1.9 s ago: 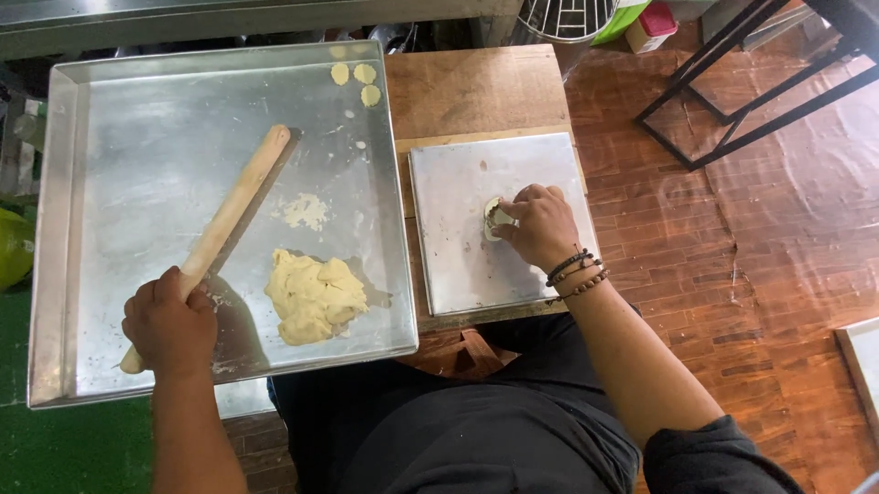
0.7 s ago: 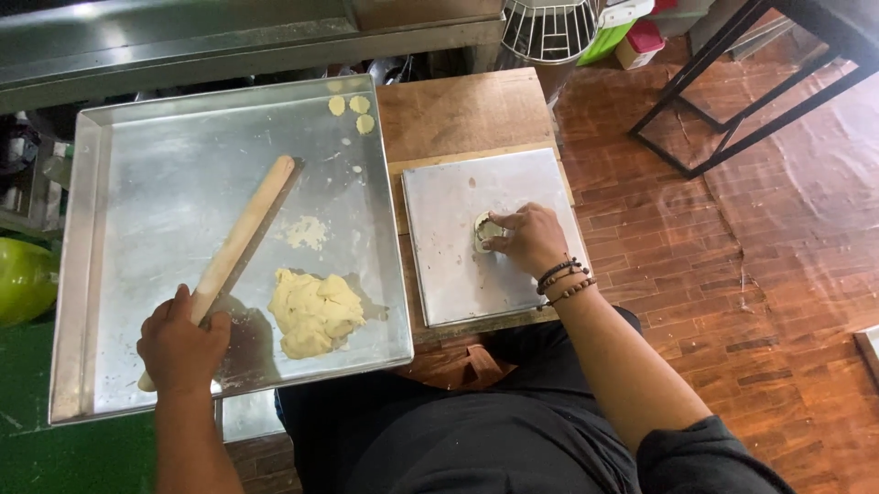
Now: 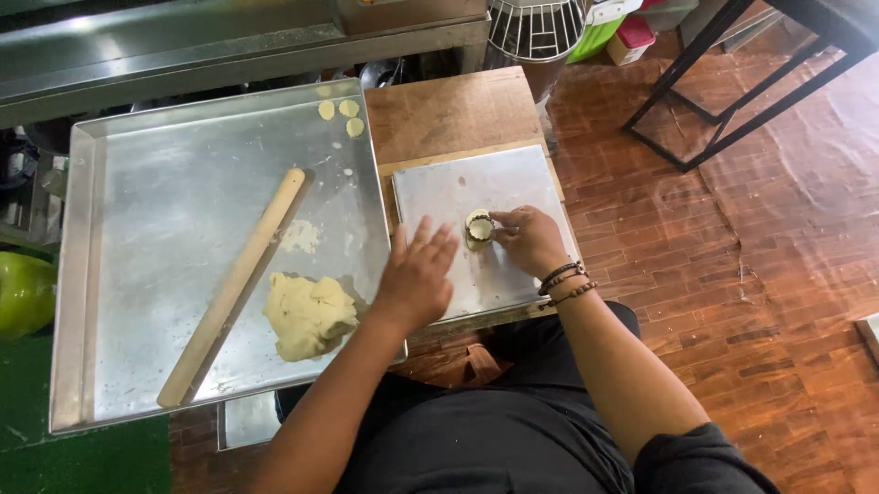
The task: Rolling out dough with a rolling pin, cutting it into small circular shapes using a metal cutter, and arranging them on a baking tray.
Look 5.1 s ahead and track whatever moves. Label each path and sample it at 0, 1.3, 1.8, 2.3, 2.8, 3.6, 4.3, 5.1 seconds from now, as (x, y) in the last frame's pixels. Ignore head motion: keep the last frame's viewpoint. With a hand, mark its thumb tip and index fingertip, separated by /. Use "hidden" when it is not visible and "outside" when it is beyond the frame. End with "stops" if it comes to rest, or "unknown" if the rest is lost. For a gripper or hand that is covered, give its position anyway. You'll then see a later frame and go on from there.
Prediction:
round fluted metal cutter: (481, 229) (482, 229) (483, 227) (520, 201) stops
thin dough trimmings: (477, 215) (477, 215) (477, 215) (477, 215) (477, 215) (463, 243) (455, 246) (469, 244)
left hand: (442, 280)/(456, 239) (468, 286)/(456, 237) stops
right hand: (495, 234)/(492, 215) (474, 237)/(486, 213) (471, 233)/(487, 214) (514, 195)/(525, 178) (487, 214)/(473, 204) (483, 218)/(477, 214) (486, 211)/(480, 213) (507, 243)/(510, 232)

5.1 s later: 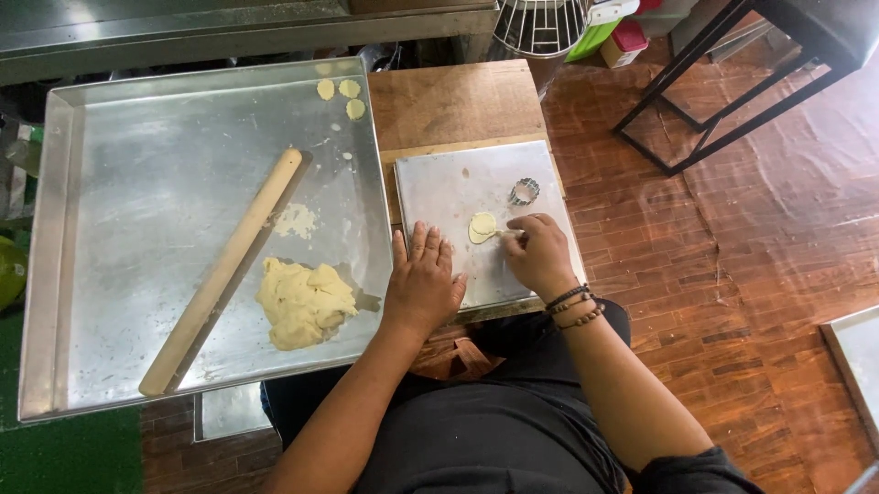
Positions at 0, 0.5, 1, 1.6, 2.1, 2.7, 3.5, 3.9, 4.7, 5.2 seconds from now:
thin dough trimmings: (492, 236) (481, 238) (477, 238) (475, 239) (499, 234) (498, 234) (477, 235) (411, 273) hidden hidden
left hand: (466, 278)/(447, 243) (467, 276)/(447, 243) (466, 277)/(448, 244) (464, 279)/(447, 243) (462, 281)/(449, 245) (465, 278)/(451, 245) (465, 275)/(450, 235) (442, 268)/(443, 243) (325, 311)/(316, 282) (458, 269)/(458, 249)
right hand: (509, 238)/(511, 227) (498, 246)/(495, 243) (489, 248)/(491, 245) (481, 246)/(487, 240) (478, 247)/(483, 238) (476, 246)/(480, 244) (477, 241)/(475, 234) (449, 262)/(442, 248) (521, 223)/(516, 215) (517, 190)/(510, 192)

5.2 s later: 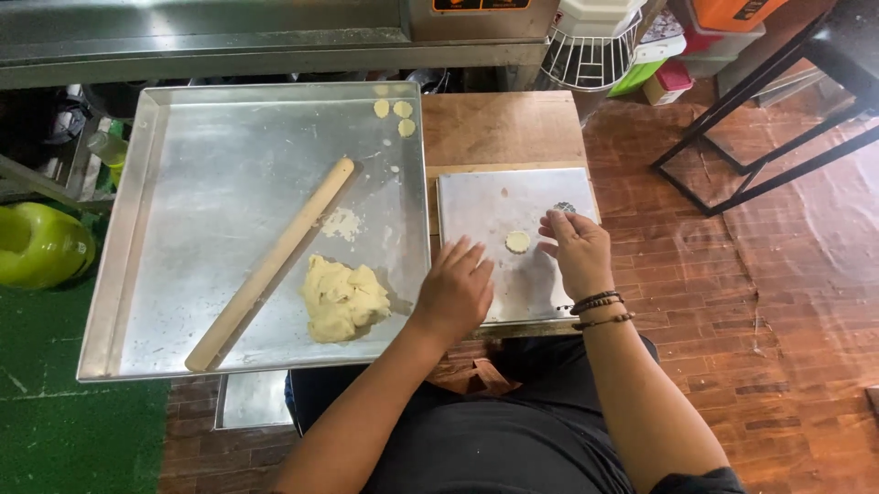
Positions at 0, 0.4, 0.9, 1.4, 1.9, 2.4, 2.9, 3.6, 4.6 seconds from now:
left hand: (491, 282)/(492, 262) (510, 251)/(504, 227) (511, 244)/(517, 229) (508, 245)/(523, 232) (515, 236)/(525, 227) (514, 237)/(524, 225) (515, 237)/(523, 227) (513, 244)/(521, 235) (511, 240)/(517, 235)
right hand: (555, 210)/(547, 212) (549, 200)/(540, 204) (549, 197)/(539, 204) (548, 197)/(538, 204) (537, 198)/(529, 204) (543, 198)/(533, 202) (545, 196)/(532, 200) (540, 224)/(533, 210) (534, 243)/(531, 210)

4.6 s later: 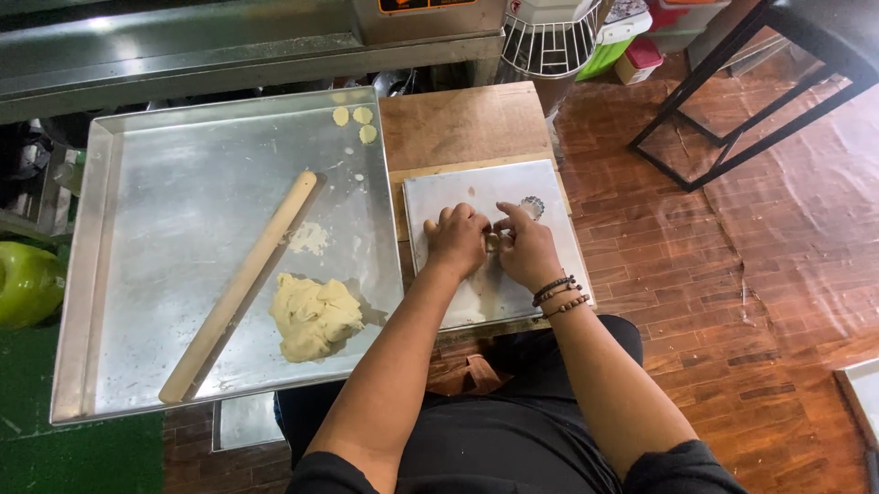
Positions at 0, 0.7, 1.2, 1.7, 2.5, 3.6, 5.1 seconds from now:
small dough disc: (493, 242) (485, 242) (483, 243) (483, 242) (485, 244) (488, 244) (463, 249)
left hand: (480, 238)/(486, 232) (463, 239)/(476, 218) (464, 241)/(476, 221) (463, 241)/(476, 224) (463, 241)/(476, 227) (487, 249)/(486, 245) (461, 244)/(464, 231)
right hand: (503, 239)/(497, 206) (486, 245)/(482, 198) (495, 249)/(476, 207) (502, 251)/(474, 208) (505, 250)/(476, 214) (506, 245)/(491, 210) (475, 262)/(484, 189)

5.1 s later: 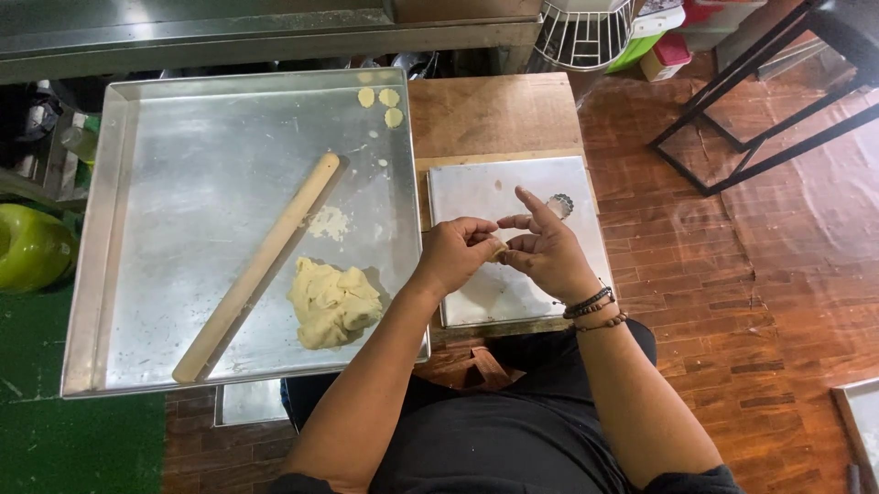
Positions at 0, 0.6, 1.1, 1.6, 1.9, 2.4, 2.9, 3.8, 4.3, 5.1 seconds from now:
small dough disc: (496, 248) (467, 232) (365, 130) (370, 122) stops
left hand: (493, 243)/(495, 229) (462, 222)/(463, 208) (358, 126)/(359, 117) (362, 109)/(366, 104) (364, 115)/(367, 104) (298, 217)/(302, 200) (341, 333)/(346, 295) (349, 324)/(361, 295) (387, 327)/(389, 294) (331, 318)/(354, 322)
right hand: (504, 261)/(519, 187) (489, 242)/(502, 181) (487, 253)/(492, 221) (491, 254)/(490, 224) (489, 255)/(492, 224) (433, 277)/(425, 262) (364, 313)/(365, 300) (375, 338)/(373, 333) (383, 349)/(372, 359) (763, 283)/(754, 268)

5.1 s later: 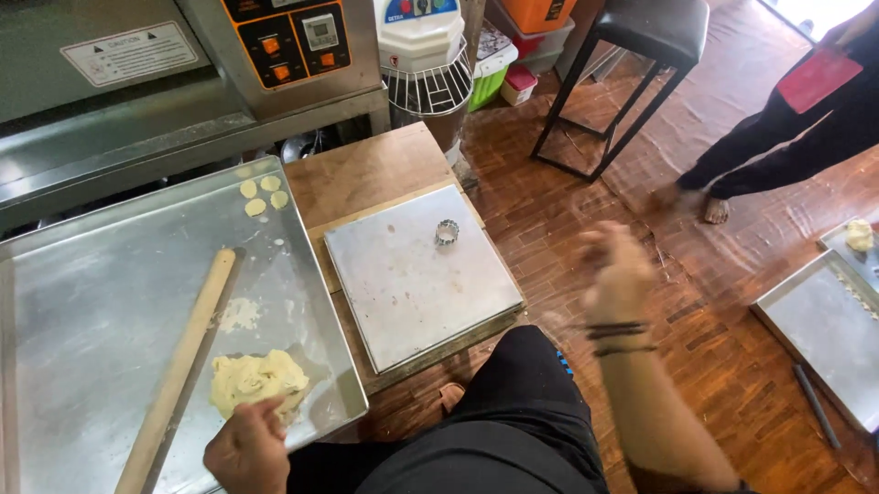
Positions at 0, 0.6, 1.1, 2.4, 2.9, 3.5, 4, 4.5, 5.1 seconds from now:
pink plastic dough scraper: (817, 78) (760, 182) (377, 319) (292, 423) stops
left hand: (253, 402)/(279, 398) (247, 420)/(271, 428) (220, 426)/(231, 404) (421, 486)/(380, 362) outside/(340, 360) outside/(371, 369) outside/(405, 356) (411, 493)/(375, 352) (434, 462)/(407, 340)
right hand: (606, 239)/(596, 229) (786, 203)/(743, 201) (424, 320)/(419, 332) (431, 362)/(387, 337) (395, 418)/(365, 379) (411, 442)/(365, 381) (442, 346)/(369, 311) (414, 380)/(369, 351) (418, 327)/(342, 319)

